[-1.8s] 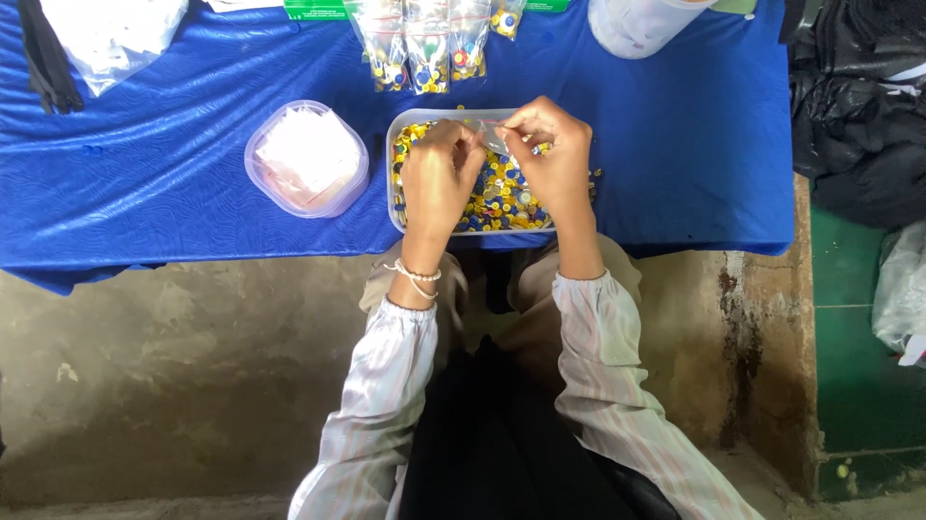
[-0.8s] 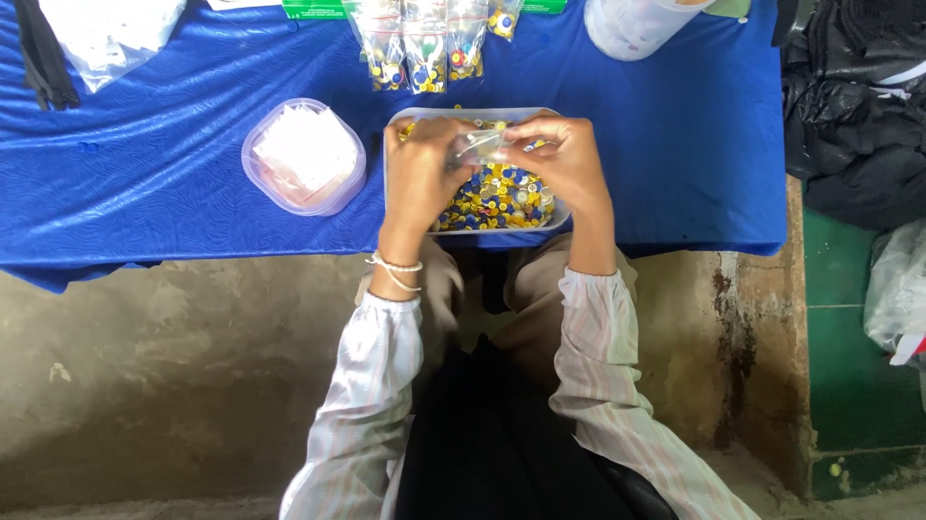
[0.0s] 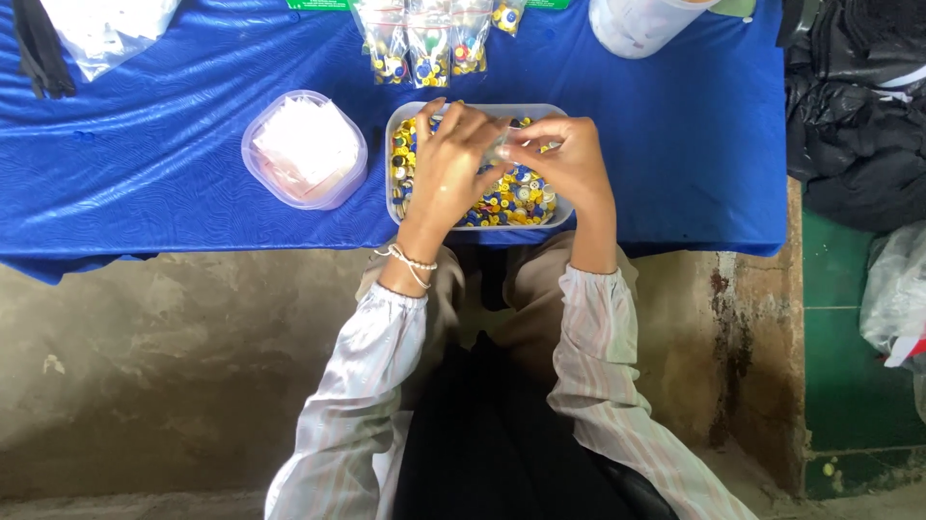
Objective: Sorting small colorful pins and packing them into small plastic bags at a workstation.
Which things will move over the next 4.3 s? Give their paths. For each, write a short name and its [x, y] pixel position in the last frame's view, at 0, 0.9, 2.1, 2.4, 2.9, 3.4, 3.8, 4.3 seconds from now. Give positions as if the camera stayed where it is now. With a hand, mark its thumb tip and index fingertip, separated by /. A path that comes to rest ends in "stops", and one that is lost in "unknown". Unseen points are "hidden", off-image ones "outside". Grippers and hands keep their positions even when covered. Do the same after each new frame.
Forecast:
small clear zip bag: [496, 149] [454, 133] [455, 137] [459, 147] [467, 149] [472, 149] stops
handful of colorful pins: hidden hidden [514, 143] [514, 142] [496, 148] [500, 142] [495, 143] [498, 134]
left hand: [509, 168]/[505, 121] [467, 144]/[463, 101] [458, 149]/[458, 112] [468, 156]/[470, 129] [490, 165]/[481, 133] [489, 169]/[485, 123] [481, 168]/[478, 128] [486, 174]/[482, 135]
right hand: [499, 151]/[504, 138] [481, 202]/[498, 195] [505, 145]/[514, 144] [504, 141]/[513, 136] [491, 147]/[498, 147] [499, 148]/[496, 133] [495, 150]/[493, 135] [494, 139]/[499, 126]

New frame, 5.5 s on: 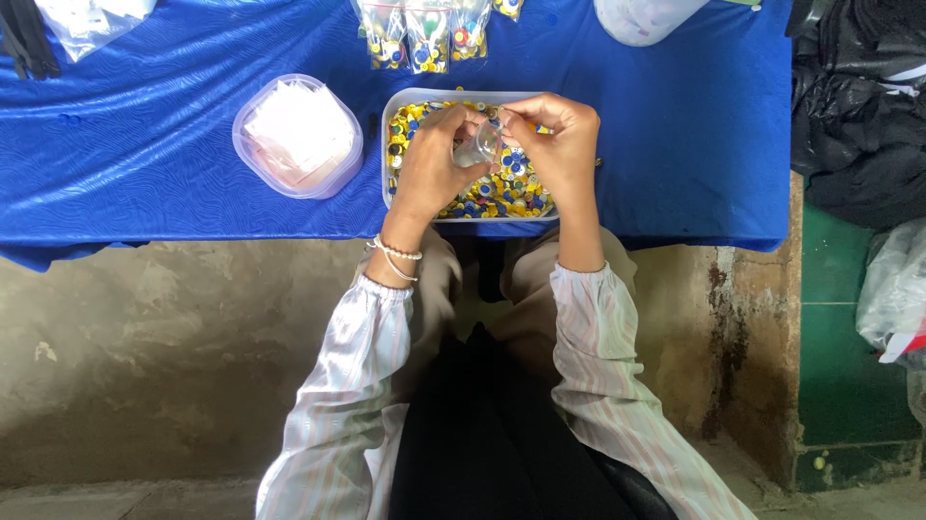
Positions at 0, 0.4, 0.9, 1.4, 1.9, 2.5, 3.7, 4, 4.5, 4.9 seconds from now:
small clear zip bag: [476, 143] [476, 144] [477, 144] [463, 108] [465, 116] [467, 129] [474, 138] stops
handful of colorful pins: hidden hidden hidden hidden [486, 159] [521, 117] [503, 116] stops
left hand: [497, 170]/[483, 131] [494, 169]/[483, 125] [498, 167]/[481, 127] [478, 123]/[458, 88] [477, 134]/[462, 89] [482, 149]/[471, 109] [483, 165]/[481, 117] stops
right hand: [500, 113]/[501, 110] [495, 121]/[499, 112] [513, 113]/[482, 107] [493, 179]/[513, 181] [482, 168]/[486, 160] [521, 125]/[514, 122] [503, 120]/[503, 112] [498, 130]/[506, 122] [496, 122]/[500, 118] [512, 129]/[503, 102]

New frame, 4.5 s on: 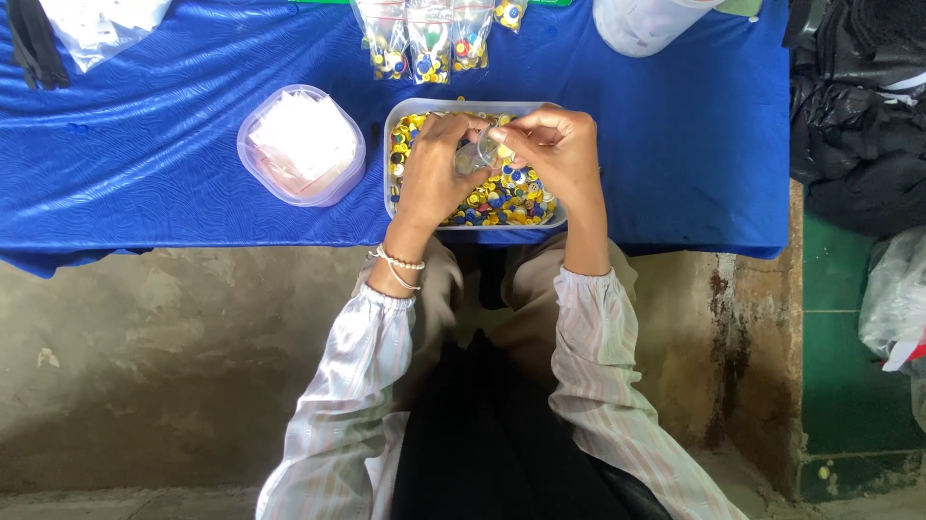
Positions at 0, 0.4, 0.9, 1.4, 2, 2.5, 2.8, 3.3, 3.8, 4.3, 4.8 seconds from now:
small clear zip bag: [477, 150] [478, 149] [479, 151] [480, 153] [466, 127] [466, 132] [475, 148] [476, 150] [475, 143] [469, 129] [467, 129]
handful of colorful pins: [502, 124] [506, 128] [502, 128] [499, 144] hidden hidden hidden hidden hidden hidden hidden
left hand: [486, 174]/[487, 129] [485, 173]/[485, 129] [485, 175]/[485, 129] [502, 174]/[487, 136] [484, 137]/[466, 97] [482, 151]/[469, 107] [486, 169]/[483, 122] [486, 171]/[485, 122] [488, 162]/[474, 135] [481, 143]/[469, 99] [479, 143]/[464, 99]
right hand: [496, 131]/[500, 127] [512, 138]/[503, 112] [502, 132]/[502, 120] [505, 145]/[493, 135] [467, 207]/[490, 202] [505, 143]/[504, 136] [509, 128]/[507, 112] [496, 133]/[495, 119] [504, 118]/[506, 121] [452, 215]/[468, 217] [466, 195]/[459, 193]

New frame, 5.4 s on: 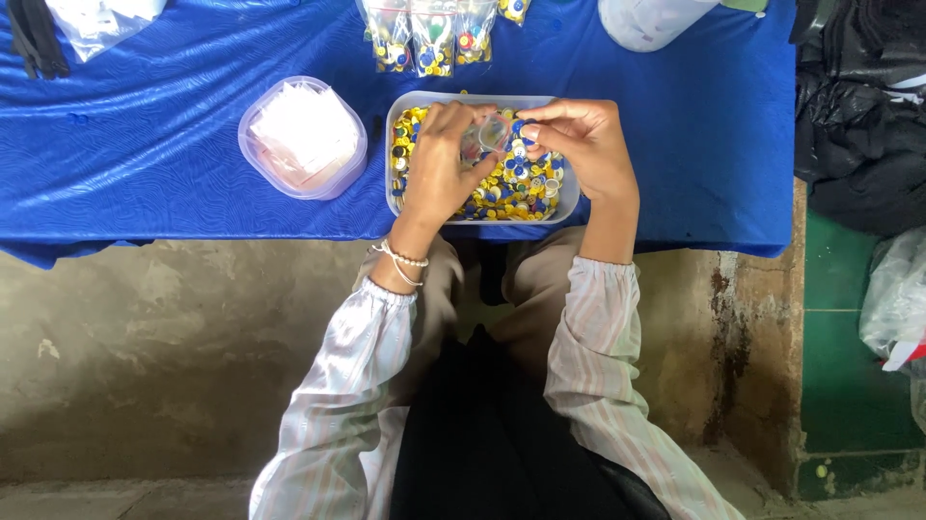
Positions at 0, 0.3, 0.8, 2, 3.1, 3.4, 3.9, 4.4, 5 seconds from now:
small clear zip bag: [486, 139] [486, 140] [488, 143] [486, 143] [482, 140] [455, 107] [457, 113] [460, 120] [487, 146]
left hand: [497, 152]/[494, 116] [495, 159]/[491, 123] [494, 163]/[494, 120] [497, 159]/[494, 119] [489, 157]/[485, 119] [474, 122]/[451, 84] [476, 129]/[455, 87] [475, 136]/[460, 95] [491, 164]/[490, 127]
right hand: [524, 128]/[520, 111] [518, 134]/[518, 110] [513, 131]/[512, 109] [503, 129]/[509, 120] [507, 114]/[505, 101] [479, 169]/[479, 174] [461, 197]/[478, 190] [492, 154]/[493, 151] [504, 149]/[505, 143]

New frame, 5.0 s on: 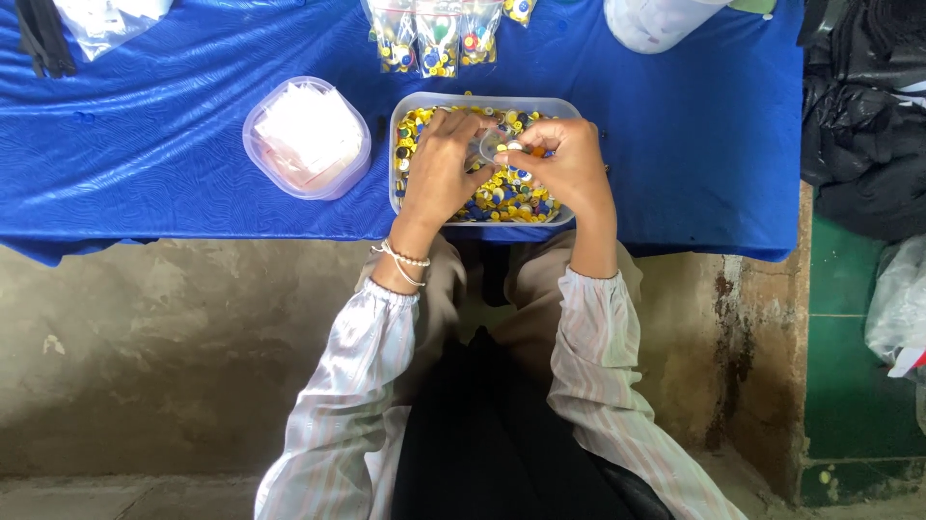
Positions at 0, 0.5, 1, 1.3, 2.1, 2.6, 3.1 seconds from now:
small clear zip bag: [491, 147] [488, 149] [488, 152] [487, 150] [490, 151] [467, 125] [466, 118]
handful of colorful pins: [511, 147] [513, 128] [518, 137] [506, 134] hidden hidden hidden
left hand: [494, 166]/[493, 128] [492, 170]/[493, 130] [494, 171]/[493, 133] [497, 170]/[493, 133] [496, 170]/[491, 136] [485, 141]/[471, 105] [484, 133]/[464, 92]
right hand: [507, 151]/[509, 145] [520, 133]/[508, 119] [532, 141]/[505, 119] [520, 142]/[502, 117] [508, 127]/[486, 109] [516, 132]/[502, 131] [477, 190]/[492, 184]

